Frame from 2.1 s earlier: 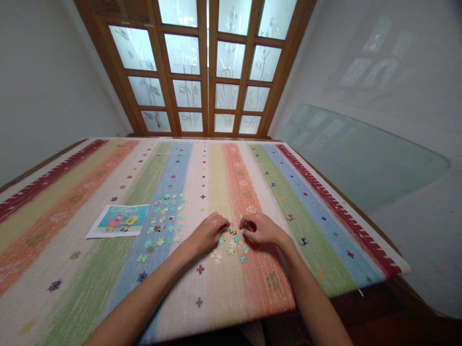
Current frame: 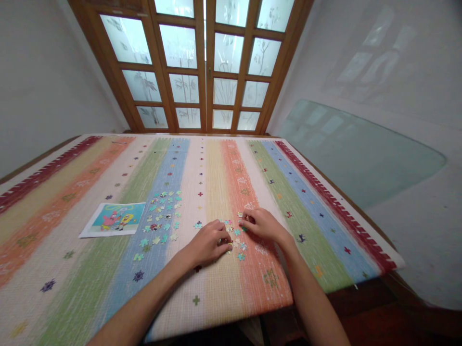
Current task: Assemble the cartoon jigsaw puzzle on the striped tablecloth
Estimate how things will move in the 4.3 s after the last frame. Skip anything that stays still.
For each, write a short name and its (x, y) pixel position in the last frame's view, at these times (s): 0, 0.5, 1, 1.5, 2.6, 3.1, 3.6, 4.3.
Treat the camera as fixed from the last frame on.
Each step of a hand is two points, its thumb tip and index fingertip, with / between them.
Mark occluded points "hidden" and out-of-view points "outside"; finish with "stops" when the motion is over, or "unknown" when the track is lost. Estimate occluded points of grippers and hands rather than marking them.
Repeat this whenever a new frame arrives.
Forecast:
left hand: (231, 246)/(230, 247) (239, 248)/(236, 251) (238, 244)/(234, 248) (233, 235)/(235, 236) (141, 266)/(147, 264) (140, 264)/(148, 259) (148, 259)/(152, 255) (147, 260)/(146, 262)
right hand: (241, 223)/(244, 225) (246, 213)/(244, 211) (243, 213)/(242, 216) (239, 212)/(236, 216) (236, 217)/(237, 224) (239, 214)/(239, 220) stops

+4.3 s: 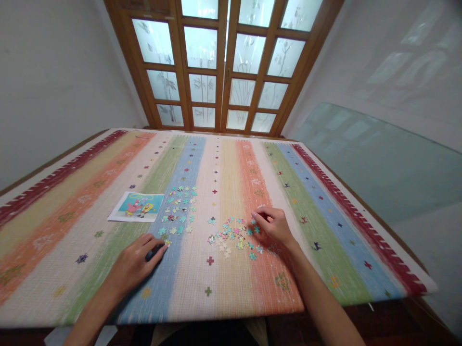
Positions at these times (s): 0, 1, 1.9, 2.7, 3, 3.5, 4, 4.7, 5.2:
left hand: (165, 248)/(163, 249) (165, 249)/(164, 250) (164, 248)/(165, 248) (163, 251)/(165, 250) (170, 250)/(185, 246) (238, 268)/(241, 271) (229, 259)/(235, 259) (217, 237)/(223, 233) (221, 245)/(224, 243)
right hand: (253, 214)/(254, 221) (252, 214)/(253, 222) (252, 214)/(252, 221) (252, 214)/(252, 222) (253, 213)/(253, 222) (252, 214)/(252, 222) (256, 209)/(259, 217) (265, 205)/(265, 213) (259, 212)/(257, 219)

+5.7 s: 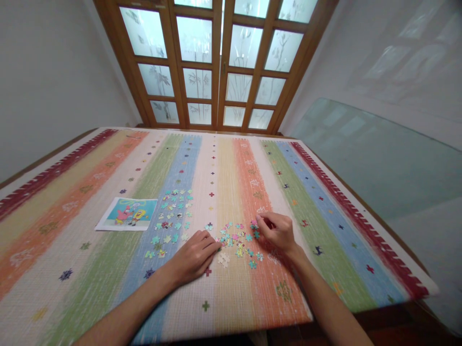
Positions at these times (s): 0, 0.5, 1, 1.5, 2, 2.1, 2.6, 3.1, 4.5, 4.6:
teal puzzle piece with cream back: (224, 260) (224, 263) (222, 258) (227, 260) (232, 261) (235, 265) stops
left hand: (216, 252)/(224, 250) (220, 265)/(222, 265) (219, 255)/(219, 259) (208, 252)/(212, 251) (215, 250)/(220, 242) (216, 255)/(225, 243) (215, 257)/(224, 253) (214, 253)/(223, 243) (203, 242)/(212, 229) (204, 243)/(213, 230)
right hand: (259, 217)/(258, 224) (260, 217)/(259, 223) (259, 217)/(257, 224) (223, 269)/(228, 267) (236, 259)/(236, 265) (243, 255)/(242, 263) (263, 230)/(260, 228) (270, 228)/(273, 239) (260, 250)/(257, 234) (259, 252)/(257, 233)

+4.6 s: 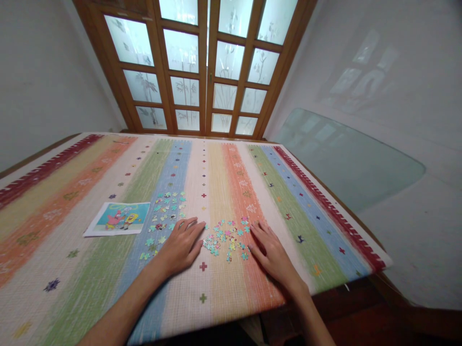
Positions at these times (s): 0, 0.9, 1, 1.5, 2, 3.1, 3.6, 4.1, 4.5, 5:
pile of colorful puzzle pieces: (228, 237) (229, 239) (228, 240) (223, 239) (217, 240) (231, 234) (235, 234) (249, 216) (261, 204) (262, 201)
left hand: (199, 240)/(208, 227) (212, 249)/(217, 226) (212, 247)/(217, 226) (206, 247)/(212, 230) (206, 240)/(211, 229) (203, 236)/(208, 228) (201, 235)/(208, 227) (201, 235)/(208, 228) (197, 232)/(205, 226) (197, 233)/(205, 227)
right hand: (250, 244)/(248, 228) (245, 247)/(242, 229) (246, 244)/(240, 229) (230, 247)/(232, 221) (217, 256)/(217, 225) (219, 244)/(208, 232) (221, 249)/(209, 237) (238, 221)/(229, 212) (249, 205)/(242, 197) (258, 198)/(250, 193)

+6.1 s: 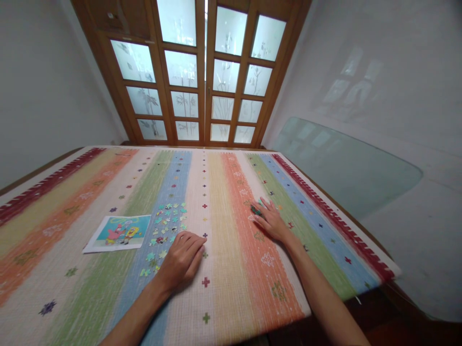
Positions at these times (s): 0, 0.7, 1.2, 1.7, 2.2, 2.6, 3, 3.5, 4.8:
left hand: (200, 247)/(209, 244) (200, 248)/(209, 244) (200, 248)/(209, 245) (200, 248)/(209, 245) (176, 237)/(184, 232) (133, 234)/(140, 228) (137, 229)/(140, 221) (138, 236)/(136, 225) (154, 231)/(156, 231)
right hand: (255, 217)/(250, 204) (280, 208)/(276, 197) (270, 221)/(270, 204) (274, 218)/(272, 204) (279, 213)/(274, 203) (262, 212)/(254, 206) (241, 221)/(233, 221) (238, 227)/(233, 229) (237, 231)/(231, 232)

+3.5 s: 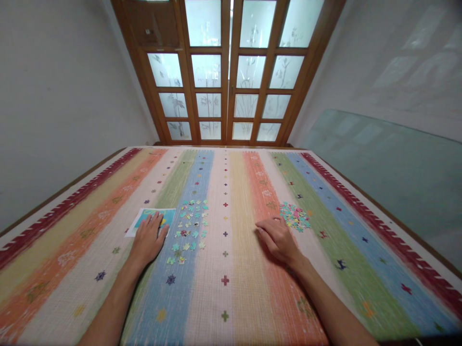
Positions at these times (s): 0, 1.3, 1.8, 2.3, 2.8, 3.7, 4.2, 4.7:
pale whitish puzzle piece: hidden (179, 222) (188, 225) (231, 247) (231, 251) (235, 247) stops
dark multicolored puzzle piece: hidden hidden hidden hidden hidden (196, 223) (195, 223) (232, 245)
left hand: (165, 226)/(164, 217) (178, 224)/(180, 224) (188, 224)/(187, 227) (229, 245)/(232, 247) (231, 244)/(232, 249) (196, 226)/(198, 226) (197, 224)/(196, 225) (233, 249)/(231, 247)
right hand: (260, 229)/(255, 230) (258, 233)/(252, 234) (258, 233)/(253, 233) (247, 244)/(243, 246) (240, 256)/(233, 256) (243, 246)/(239, 249) (244, 249)/(238, 251) (237, 247)/(233, 249)

